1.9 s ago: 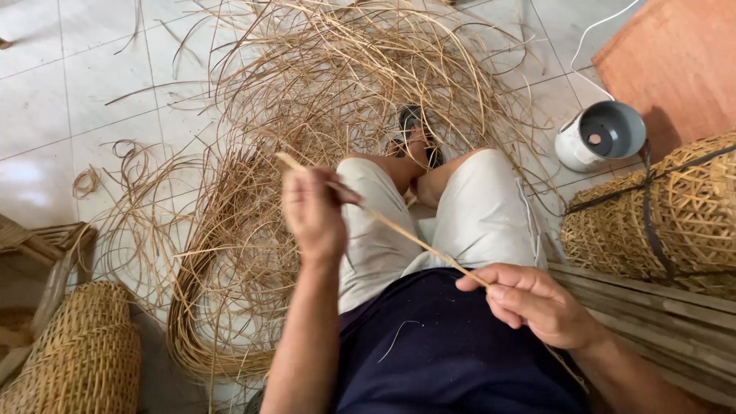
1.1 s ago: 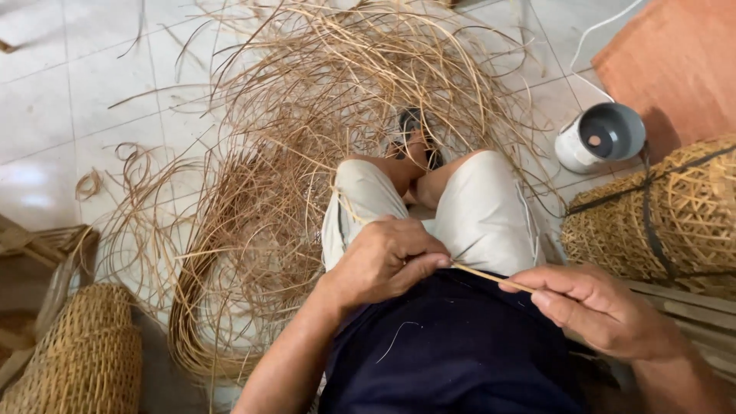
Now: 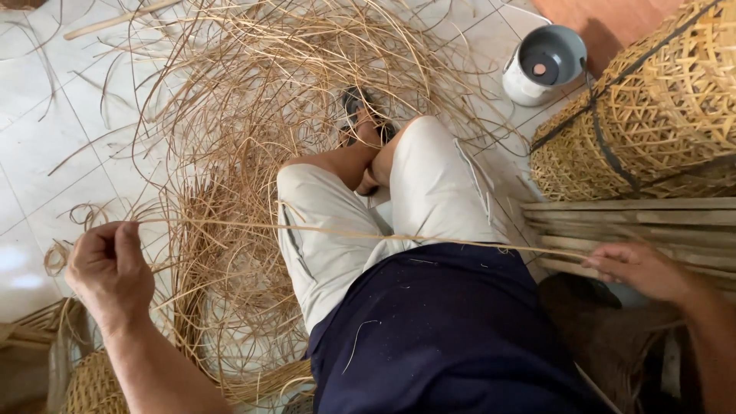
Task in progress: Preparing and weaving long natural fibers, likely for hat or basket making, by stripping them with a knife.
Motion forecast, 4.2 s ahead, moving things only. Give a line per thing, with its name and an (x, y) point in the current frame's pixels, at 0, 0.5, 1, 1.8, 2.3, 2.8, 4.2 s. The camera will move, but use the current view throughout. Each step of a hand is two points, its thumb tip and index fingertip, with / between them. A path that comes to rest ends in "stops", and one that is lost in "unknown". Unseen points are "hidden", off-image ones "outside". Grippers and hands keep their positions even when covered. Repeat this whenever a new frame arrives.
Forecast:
long thin rattan strip: (379, 237) (365, 232) (366, 236) (369, 248) (402, 257) (381, 248) (394, 239)
left hand: (125, 219)/(128, 234) (59, 227)/(69, 241) (223, 235)/(226, 239) (321, 268)/(322, 262) (374, 265)/(364, 264) (341, 267)/(341, 262) (358, 258)/(353, 253)
right hand: (597, 265)/(586, 269) (615, 251)/(613, 256) (629, 229)/(630, 193) (493, 224)/(473, 217) (446, 262)/(431, 244) (483, 246)/(465, 230) (479, 233)/(464, 224)

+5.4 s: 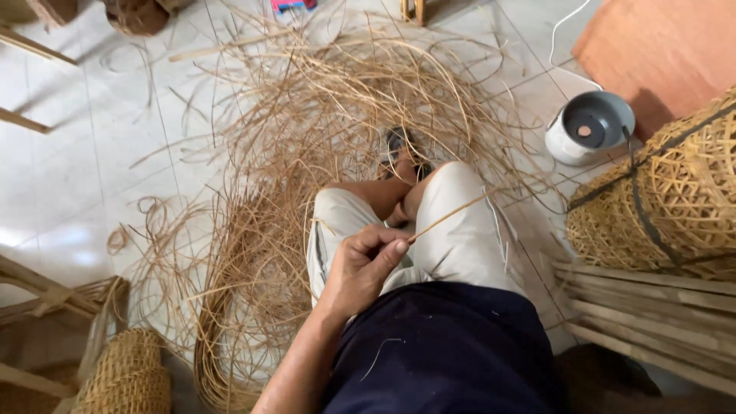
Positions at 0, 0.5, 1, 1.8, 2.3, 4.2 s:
long thin rattan strip: (423, 231) (415, 231) (393, 236) (387, 243) (404, 209) (446, 240)
left hand: (405, 242)/(412, 240) (402, 246)/(402, 243) (380, 251)/(378, 247) (378, 257)/(382, 245) (387, 255)/(389, 238) (419, 261)/(428, 242)

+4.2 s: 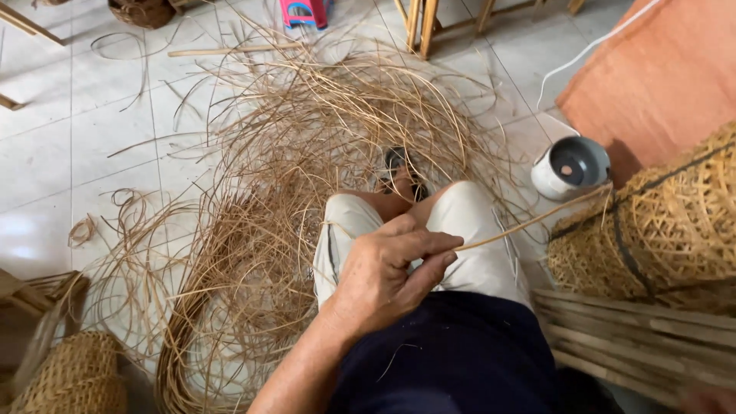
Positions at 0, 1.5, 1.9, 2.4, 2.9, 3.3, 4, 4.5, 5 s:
long thin rattan strip: (474, 244) (440, 259) (435, 267) (426, 277) (330, 261) (293, 222) (452, 269) (444, 273) (425, 257)
left hand: (448, 261)/(456, 246) (425, 299)/(442, 281) (430, 302)/(443, 287) (389, 289)/(402, 276) (287, 271)/(298, 262) (250, 239)/(260, 231) (435, 270)/(441, 252) (439, 288)/(436, 256) (431, 284)/(431, 268)
right hand: (675, 368)/(675, 354) (458, 295)/(446, 274) (463, 292)/(445, 279) (524, 267)/(519, 253) (616, 260)/(621, 250) (590, 323)/(591, 321) (470, 281)/(453, 285) (460, 293)/(447, 287) (447, 304)/(436, 293)

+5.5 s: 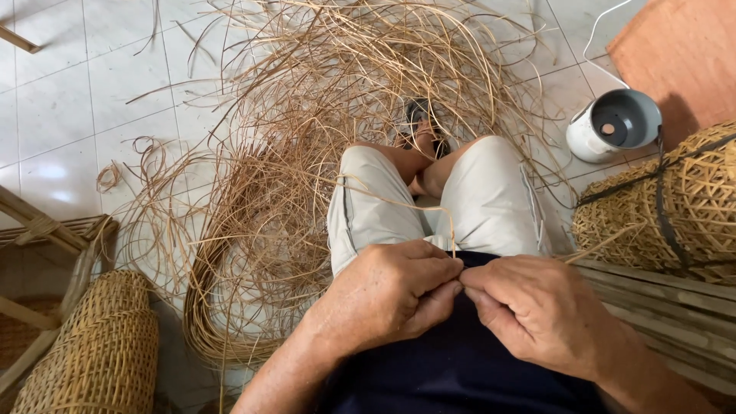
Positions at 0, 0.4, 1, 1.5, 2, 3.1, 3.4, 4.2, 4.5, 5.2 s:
long thin rattan strip: (454, 251) (457, 256) (458, 257) (461, 260) (467, 282) (502, 271) (500, 266) (485, 257) (479, 255) (488, 254)
left hand: (448, 293)/(461, 273) (445, 295)/(462, 277) (445, 298)/(461, 278) (441, 299)/(462, 278) (470, 299)/(463, 278) (468, 241)/(474, 248) (476, 247)/(467, 242) (460, 242)/(458, 243) (443, 233)/(441, 235) (489, 253)/(480, 254)
right hand: (478, 296)/(468, 287) (478, 302)/(466, 291) (475, 303)/(467, 296) (478, 306)/(467, 293) (489, 305)/(476, 301) (567, 293)/(545, 293) (528, 291)/(510, 274) (509, 276)/(506, 268) (517, 277)/(512, 269) (500, 269)/(503, 268)

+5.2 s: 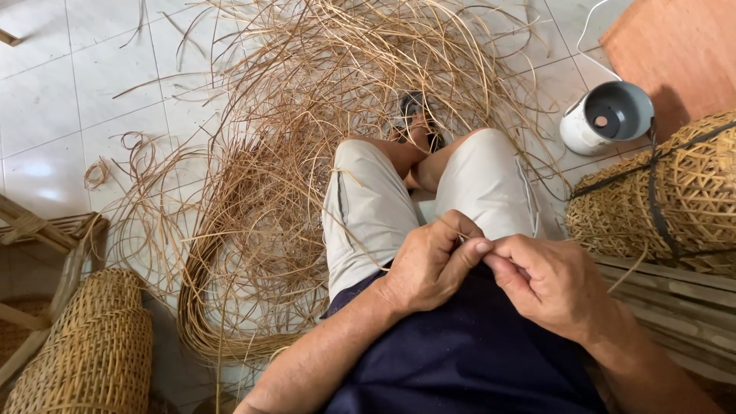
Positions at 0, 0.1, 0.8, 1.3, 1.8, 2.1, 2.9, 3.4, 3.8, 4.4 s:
long thin rattan strip: (483, 247) (482, 250) (478, 259) (474, 257) (474, 263) (482, 262) (515, 261) (510, 265) (502, 264) (521, 260)
left hand: (484, 246)/(475, 248) (478, 244)/(471, 243) (471, 252)/(470, 244) (469, 251)/(465, 249) (458, 242)/(451, 251) (457, 248)/(443, 267) (511, 251)/(503, 269) (501, 255)/(492, 263) (474, 240)/(472, 248) (476, 270)/(486, 260)
right hand: (495, 262)/(498, 261) (495, 264)/(496, 260) (493, 269)/(499, 268) (487, 269)/(491, 268) (497, 272)/(496, 269) (523, 264)/(516, 259) (528, 267)/(527, 265) (526, 278)/(518, 266) (532, 285)/(525, 271) (577, 252)/(570, 248)

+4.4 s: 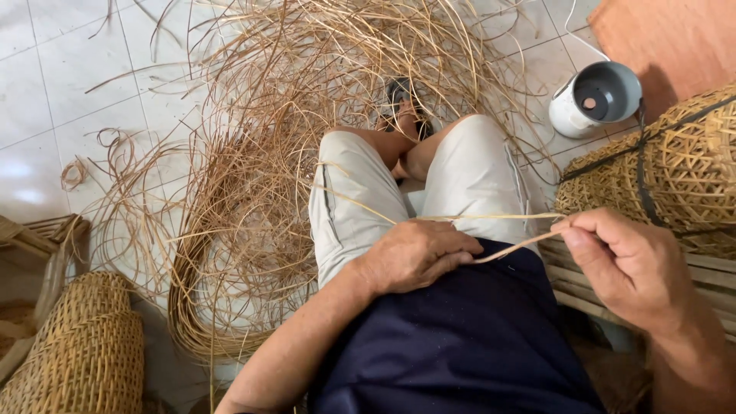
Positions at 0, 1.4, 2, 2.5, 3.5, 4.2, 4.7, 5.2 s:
long thin rattan strip: (512, 247) (488, 236) (467, 261) (467, 240) (471, 238) (453, 257) (472, 252) (471, 236)
left hand: (467, 259)/(477, 249) (495, 234)/(469, 241) (456, 251)/(436, 267) (460, 247)/(447, 248) (486, 262)/(467, 227) (421, 243)/(416, 256) (444, 271)/(447, 256) (467, 241)/(462, 237)
right hand: (568, 237)/(561, 233) (501, 242)/(505, 250) (484, 268)/(477, 268) (491, 263)/(484, 244) (489, 249)/(489, 246) (481, 261)/(477, 263) (506, 257)/(505, 249) (482, 249)/(477, 243)

